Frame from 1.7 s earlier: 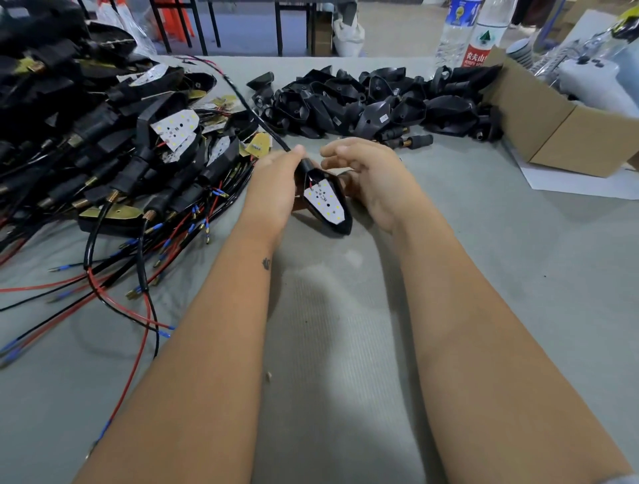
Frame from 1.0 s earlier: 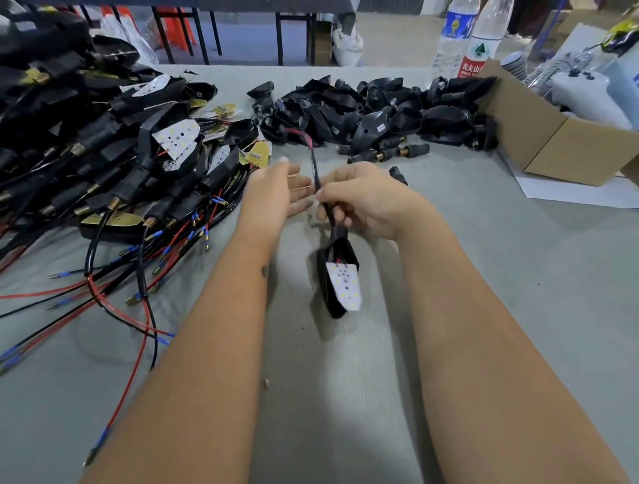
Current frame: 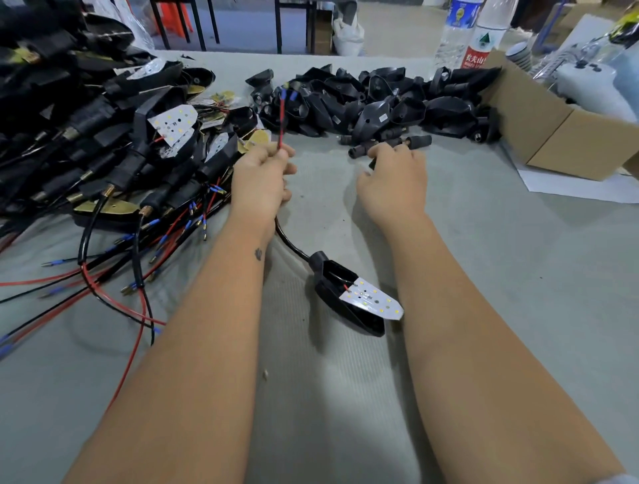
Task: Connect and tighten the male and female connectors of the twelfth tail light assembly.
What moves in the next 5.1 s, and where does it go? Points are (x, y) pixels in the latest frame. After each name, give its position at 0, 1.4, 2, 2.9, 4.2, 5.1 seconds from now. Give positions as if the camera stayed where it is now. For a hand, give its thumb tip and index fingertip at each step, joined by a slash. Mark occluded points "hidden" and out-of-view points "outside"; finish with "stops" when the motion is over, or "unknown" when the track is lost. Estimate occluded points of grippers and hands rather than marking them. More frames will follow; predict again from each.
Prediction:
black tail light with white LED board and cable: (352, 296) (343, 333) (345, 336) (345, 335) (347, 343) (339, 339)
black connector stem with brass thread: (373, 164) hidden (349, 146) (356, 147) (310, 159) (337, 151)
left hand: (277, 154)/(292, 154) (305, 166)/(313, 167) (313, 155)/(311, 159) (307, 152)/(307, 158) (286, 144)/(297, 158) (286, 153)/(295, 143)
right hand: (372, 169)/(373, 154) (323, 153)/(316, 159) (352, 145)/(356, 146) (363, 137)/(362, 132) (323, 148)/(315, 137) (356, 147)/(351, 139)

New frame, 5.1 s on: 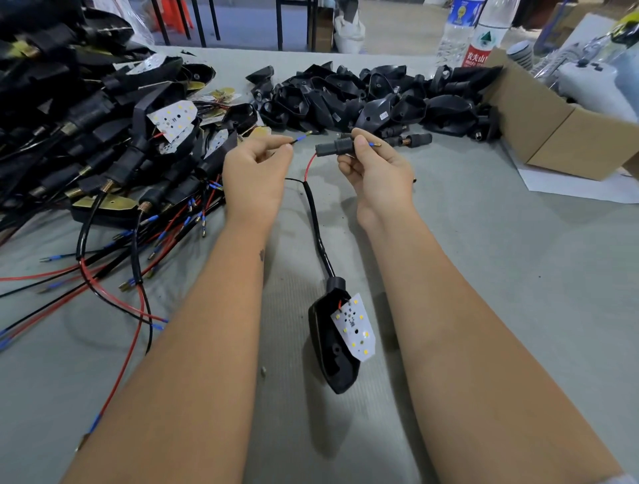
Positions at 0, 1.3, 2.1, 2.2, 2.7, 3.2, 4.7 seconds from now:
black tail light with white LED board and cable: (337, 336) (337, 338) (339, 346) (340, 347) (340, 346) (341, 350) (337, 344)
left hand: (286, 149)/(295, 140) (309, 153)/(310, 152) (311, 151)/(313, 154) (312, 151)/(313, 152) (322, 158)/(322, 168) (310, 155)/(319, 158) (320, 167)/(326, 169)
right hand: (356, 144)/(351, 136) (362, 142)/(359, 134) (340, 138)/(343, 139) (341, 136)/(344, 143) (339, 139)/(347, 142) (340, 145)/(340, 147) (343, 138)/(352, 142)

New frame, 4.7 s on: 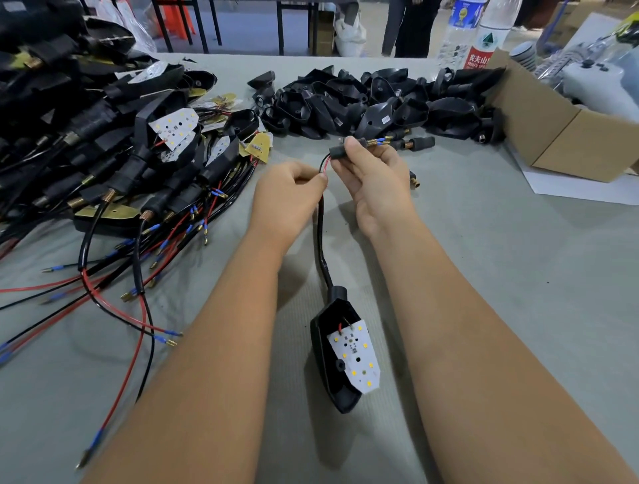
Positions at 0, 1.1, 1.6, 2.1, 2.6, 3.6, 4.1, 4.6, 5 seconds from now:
black tail light with white LED board and cable: (341, 352) (303, 324) (294, 302) (293, 297) (296, 294) (297, 294) (297, 277) (299, 234) (300, 227)
black connector stem with brass thread: (342, 151) (329, 162) (355, 156) (354, 164) (349, 163) (336, 162) (335, 173) (328, 177) (316, 174)
left hand: (322, 173)/(329, 175) (296, 161)/(309, 161) (324, 180)/(339, 175) (322, 181)/(328, 180) (313, 177)/(318, 181) (328, 164)/(334, 184) (328, 173)/(333, 198) (321, 180)/(324, 205) (309, 174)/(324, 201)
right hand: (345, 144)/(355, 147) (344, 134)/(326, 158) (371, 128)/(355, 143) (364, 134)/(353, 156) (350, 148)/(349, 155) (357, 132)/(331, 149) (399, 135)/(380, 137) (413, 135)/(397, 130) (344, 185)/(359, 116)

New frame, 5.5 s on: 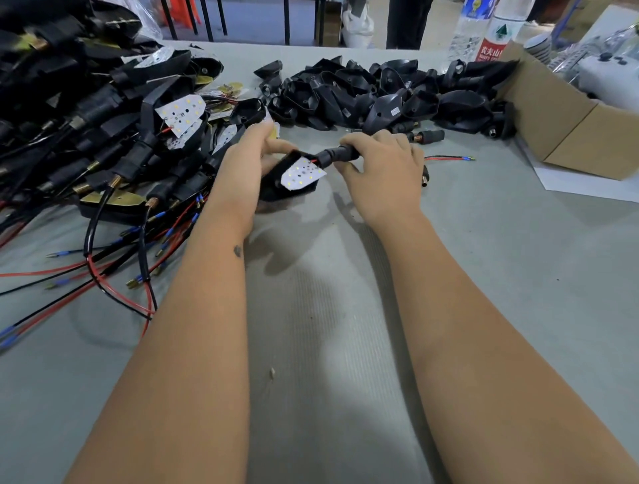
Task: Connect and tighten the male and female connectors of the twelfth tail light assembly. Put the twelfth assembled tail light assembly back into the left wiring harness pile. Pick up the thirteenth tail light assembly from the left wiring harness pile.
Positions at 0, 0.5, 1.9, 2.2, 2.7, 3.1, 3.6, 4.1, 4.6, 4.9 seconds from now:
black tail light with white LED board and cable: (294, 175) (280, 146) (221, 101) (100, 4) (78, 61) (78, 85) stops
black connector stem with brass thread: (340, 154) (344, 152) (297, 93) (169, 93) (111, 118) (61, 158) stops
black connector stem with brass thread: (424, 175) (440, 181) stops
white LED board with red and black cable: hidden hidden hidden hidden hidden hidden hidden (335, 103) (496, 122) (529, 120)
left hand: (272, 125)/(300, 155) (290, 138)/(274, 126) (227, 113)/(212, 100) (94, 10)/outside (90, 57)/(101, 61) (224, 76)/(237, 58) (305, 173)/(309, 171) (296, 152)/(296, 149) (303, 161)/(308, 167) (313, 138)/(319, 131)
right hand: (337, 152)/(340, 138) (363, 153)/(364, 135) (386, 106)/(372, 90) (213, 141)/(220, 142) (112, 109)/(104, 124) (256, 187)/(250, 168) (326, 176)/(320, 166) (331, 149)/(327, 173) (430, 120)/(420, 116) (403, 107)/(395, 111)

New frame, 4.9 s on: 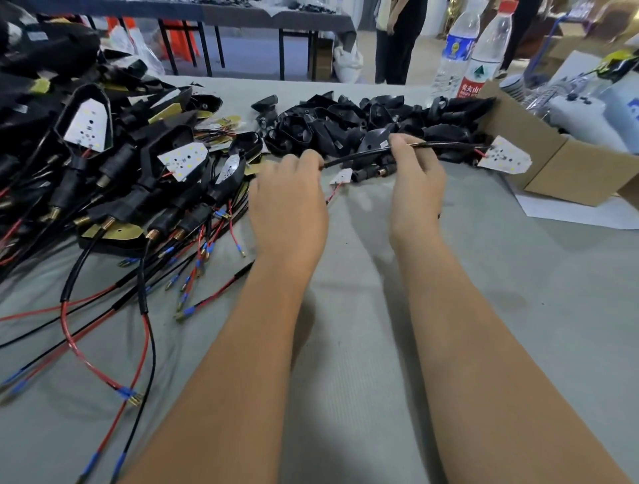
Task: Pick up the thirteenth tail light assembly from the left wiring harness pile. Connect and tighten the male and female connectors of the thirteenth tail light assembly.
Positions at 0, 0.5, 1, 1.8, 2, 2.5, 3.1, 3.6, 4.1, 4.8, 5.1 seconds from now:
white LED board with red and black cable: (505, 157) (472, 161) (422, 129) (437, 178) (467, 185) (502, 257) (512, 252) (503, 256) stops
black plastic tail light housing: hidden hidden hidden (320, 202) (312, 200) (294, 197) (327, 202) (322, 190) (296, 192) (314, 180) (324, 176)
white LED board with red and black cable: (341, 177) (317, 169) (268, 157) (267, 162) stops
left hand: (308, 171)/(313, 164) (319, 211)/(313, 207) (297, 190)/(312, 182) (319, 179)/(337, 169) (330, 195)/(329, 191) (283, 190)/(290, 196) (325, 186)/(335, 197) (313, 176)/(324, 193) (284, 200)/(262, 163) (309, 180)/(311, 165) (321, 183)/(302, 156)
right hand: (391, 142)/(383, 146) (378, 146)/(359, 147) (345, 145)/(342, 160) (364, 152)/(321, 184) (372, 148)/(330, 192) (348, 171)/(343, 175) (354, 163)/(343, 169) (329, 187)/(332, 193) (349, 161)/(348, 164) (334, 175)/(338, 171) (325, 183)/(329, 179)

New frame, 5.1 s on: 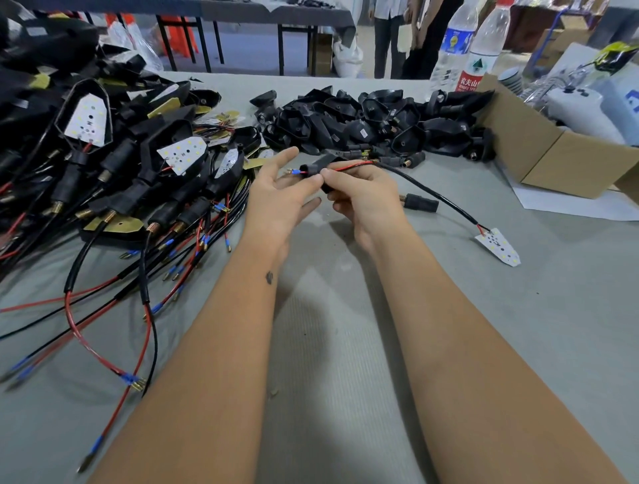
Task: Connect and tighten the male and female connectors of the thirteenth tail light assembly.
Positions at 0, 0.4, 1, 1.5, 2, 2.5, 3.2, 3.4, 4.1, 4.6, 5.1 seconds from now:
white LED board with red and black cable: (498, 247) (497, 247) (471, 214) (434, 175) (364, 145) (347, 167) (322, 190) (325, 228) (365, 297) (369, 316) (350, 326)
black plastic tail light housing: (321, 170) (325, 168) (315, 165) (321, 167) (291, 151) (309, 170) (322, 196) (328, 226) (353, 288) (360, 305) (342, 325)
left hand: (318, 176)/(300, 150) (301, 158)/(317, 153) (277, 161)/(298, 159) (279, 161)/(297, 154) (244, 161)/(266, 154) (264, 161)/(284, 164) (291, 161)/(310, 172) (316, 180)/(323, 197) (258, 158)/(279, 157) (262, 176)/(280, 170) (303, 181)/(314, 179)
right hand: (323, 177)/(327, 172) (338, 157)/(316, 170) (355, 157)/(350, 166) (362, 158)/(351, 162) (324, 175)/(338, 165) (350, 168)/(349, 169) (320, 186)/(330, 173) (340, 155)/(315, 183) (313, 222)/(315, 237) (314, 202)/(310, 216) (397, 201)/(388, 192)

